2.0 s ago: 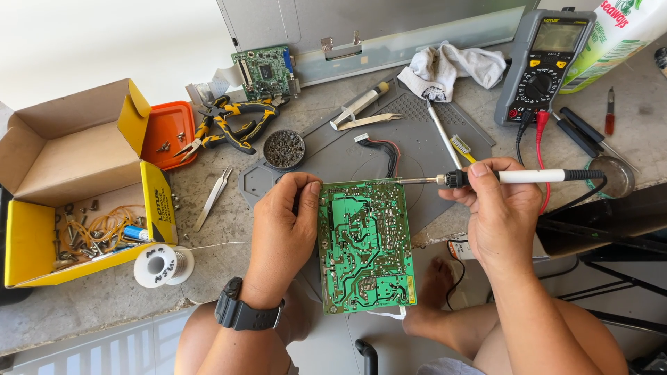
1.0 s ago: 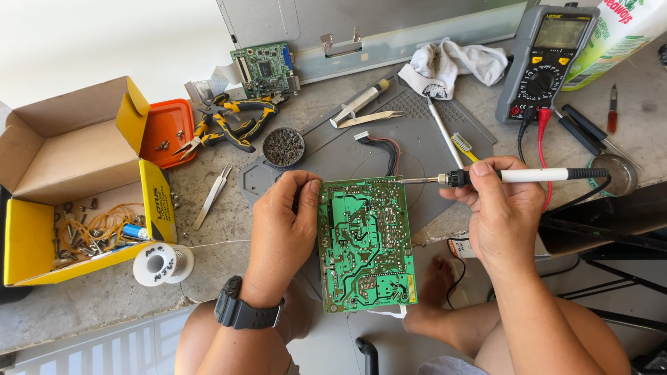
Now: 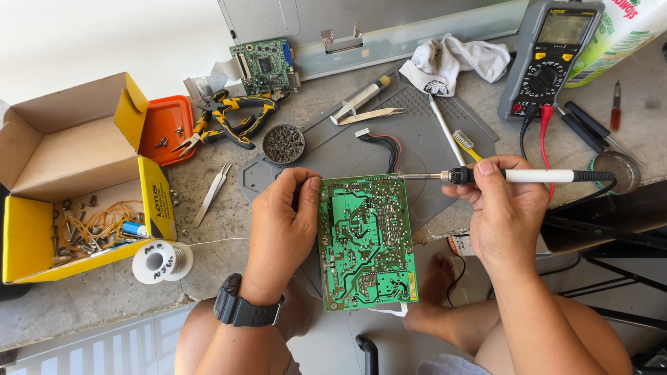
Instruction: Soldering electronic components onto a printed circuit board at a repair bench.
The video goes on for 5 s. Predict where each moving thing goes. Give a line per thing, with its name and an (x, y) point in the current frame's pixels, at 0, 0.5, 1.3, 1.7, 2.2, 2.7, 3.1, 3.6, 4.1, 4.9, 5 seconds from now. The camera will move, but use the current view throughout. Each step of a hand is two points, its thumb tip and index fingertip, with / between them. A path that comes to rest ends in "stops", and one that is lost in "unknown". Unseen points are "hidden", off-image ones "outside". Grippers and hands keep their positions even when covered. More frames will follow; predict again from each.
soldering iron: (507, 176) (502, 178) (506, 177) (501, 181) (500, 182) (497, 200) (489, 203) stops
right hand: (486, 162)/(484, 168) (475, 164)/(475, 171) (486, 164)/(483, 169) (475, 167)/(475, 172) (473, 169)/(472, 175) (465, 186)/(468, 186) (457, 191)/(461, 189) (461, 186)/(461, 188) stops

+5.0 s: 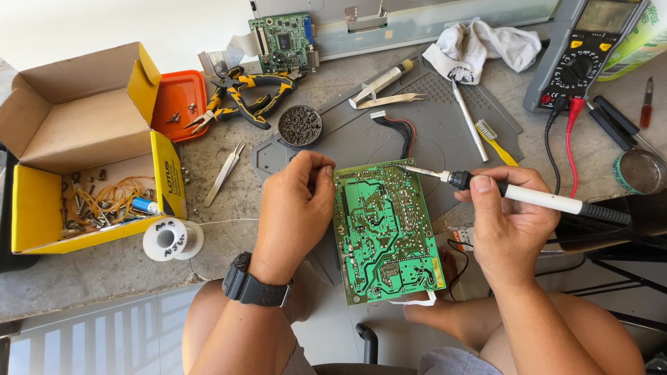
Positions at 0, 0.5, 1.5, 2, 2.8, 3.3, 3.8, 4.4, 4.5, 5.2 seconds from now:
soldering iron: (513, 193) (522, 189) (510, 193) (524, 183) (531, 188) (525, 186) (525, 187) (526, 187) (527, 186) (538, 184)
right hand: (483, 176)/(482, 180) (497, 172)/(499, 176) (480, 177)/(480, 180) (506, 168)/(505, 169) (505, 171)/(501, 173) (499, 171)/(497, 175) (498, 172)/(497, 175) (498, 172)/(497, 174) (499, 172)/(497, 175) (516, 168)/(510, 173)

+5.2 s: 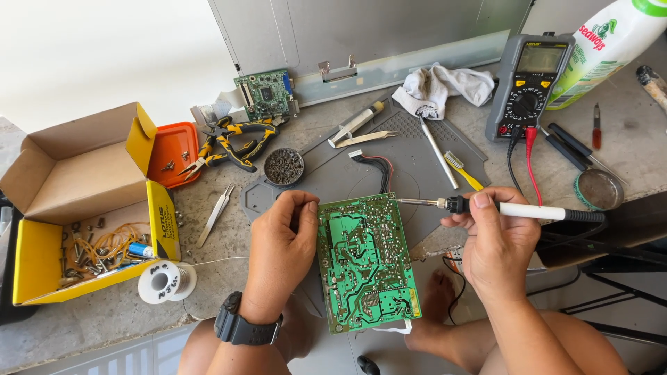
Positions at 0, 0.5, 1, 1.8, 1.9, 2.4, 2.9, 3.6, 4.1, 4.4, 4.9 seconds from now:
large green circuit board: (367, 262) (367, 262) (367, 262) (368, 262) (368, 262) (369, 261) (364, 260) (352, 248) stops
soldering iron: (503, 208) (498, 212) (499, 211) (494, 210) (493, 210) (493, 210) (502, 207) (505, 197) (464, 198) (469, 194) (464, 202)
left hand: (305, 205)/(316, 202) (305, 204)/(314, 201) (306, 205)/(316, 202) (306, 205)/(315, 203) (304, 205)/(315, 202) (304, 205)/(314, 202) (305, 201)/(315, 200) (287, 191)/(301, 188) (298, 206)/(303, 193) (300, 205)/(305, 192) (294, 203)/(302, 189)
right hand: (482, 195)/(478, 199) (475, 198)/(473, 204) (477, 197)/(473, 202) (469, 198)/(466, 206) (467, 197)/(464, 205) (468, 197)/(466, 205) (484, 194)/(479, 199) (533, 190)/(493, 185) (485, 197)/(449, 188) (488, 195)/(454, 181) (480, 201)/(463, 198)

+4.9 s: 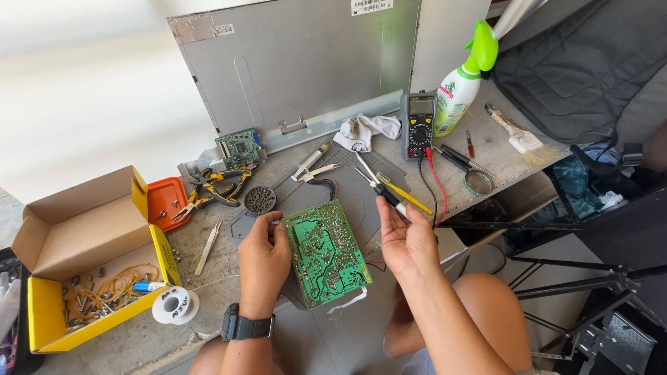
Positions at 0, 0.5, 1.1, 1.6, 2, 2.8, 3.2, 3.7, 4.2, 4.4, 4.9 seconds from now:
soldering iron: (399, 207) (376, 207) stops
white pen-like tool: (368, 169) (368, 169) (366, 168) (365, 167) (363, 167) (384, 162) (374, 211) (368, 204) (365, 207) (361, 209) (357, 212)
flux syringe: (311, 160) (311, 160) (311, 160) (289, 158) (295, 152) stops
left hand: (275, 226)/(279, 215) (273, 228)/(278, 217) (276, 233)/(281, 226) (276, 232)/(281, 226) (276, 231)/(282, 225) (276, 229)/(281, 225) (276, 232)/(278, 230) stops
right hand: (409, 204)/(398, 204) (388, 217)/(373, 215) (345, 173)/(346, 169) (307, 172)/(299, 164) (351, 172)/(353, 168) (408, 183)/(401, 170) (403, 216)/(397, 210) (365, 212)/(362, 211) (351, 223)/(360, 214) (348, 224)/(357, 218) (346, 226)/(353, 221)

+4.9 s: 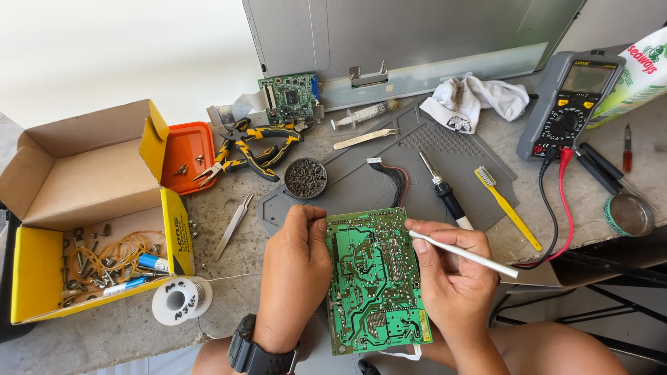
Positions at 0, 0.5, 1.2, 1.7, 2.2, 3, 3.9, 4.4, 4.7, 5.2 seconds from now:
white pen-like tool: (462, 253) (460, 256) (461, 251) (461, 251) (461, 250) (461, 249) (445, 272) stops
right hand: (421, 243)/(434, 240) (420, 244)/(434, 243) (420, 242)/(434, 242) (421, 243)/(435, 243) (421, 242)/(435, 242) (420, 242)/(435, 242) (406, 250)/(422, 256) stops

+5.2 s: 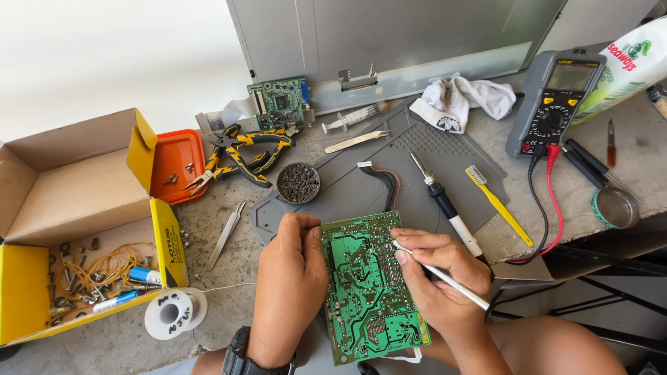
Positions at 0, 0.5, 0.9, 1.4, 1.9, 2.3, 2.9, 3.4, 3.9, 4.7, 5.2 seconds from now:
white pen-like tool: (440, 274) (441, 274) (441, 273) (441, 273) (451, 279) (446, 280) (444, 276) (444, 275) (443, 274) (454, 275) (451, 275)
right hand: (402, 253)/(416, 261) (402, 250)/(417, 260) (403, 250)/(418, 260) (401, 251)/(419, 261) (413, 255)/(428, 262) (407, 256)/(422, 266) (404, 252)/(420, 264) (404, 251)/(421, 265) (403, 252)/(422, 264) (415, 251)/(434, 262) (410, 252)/(428, 261)

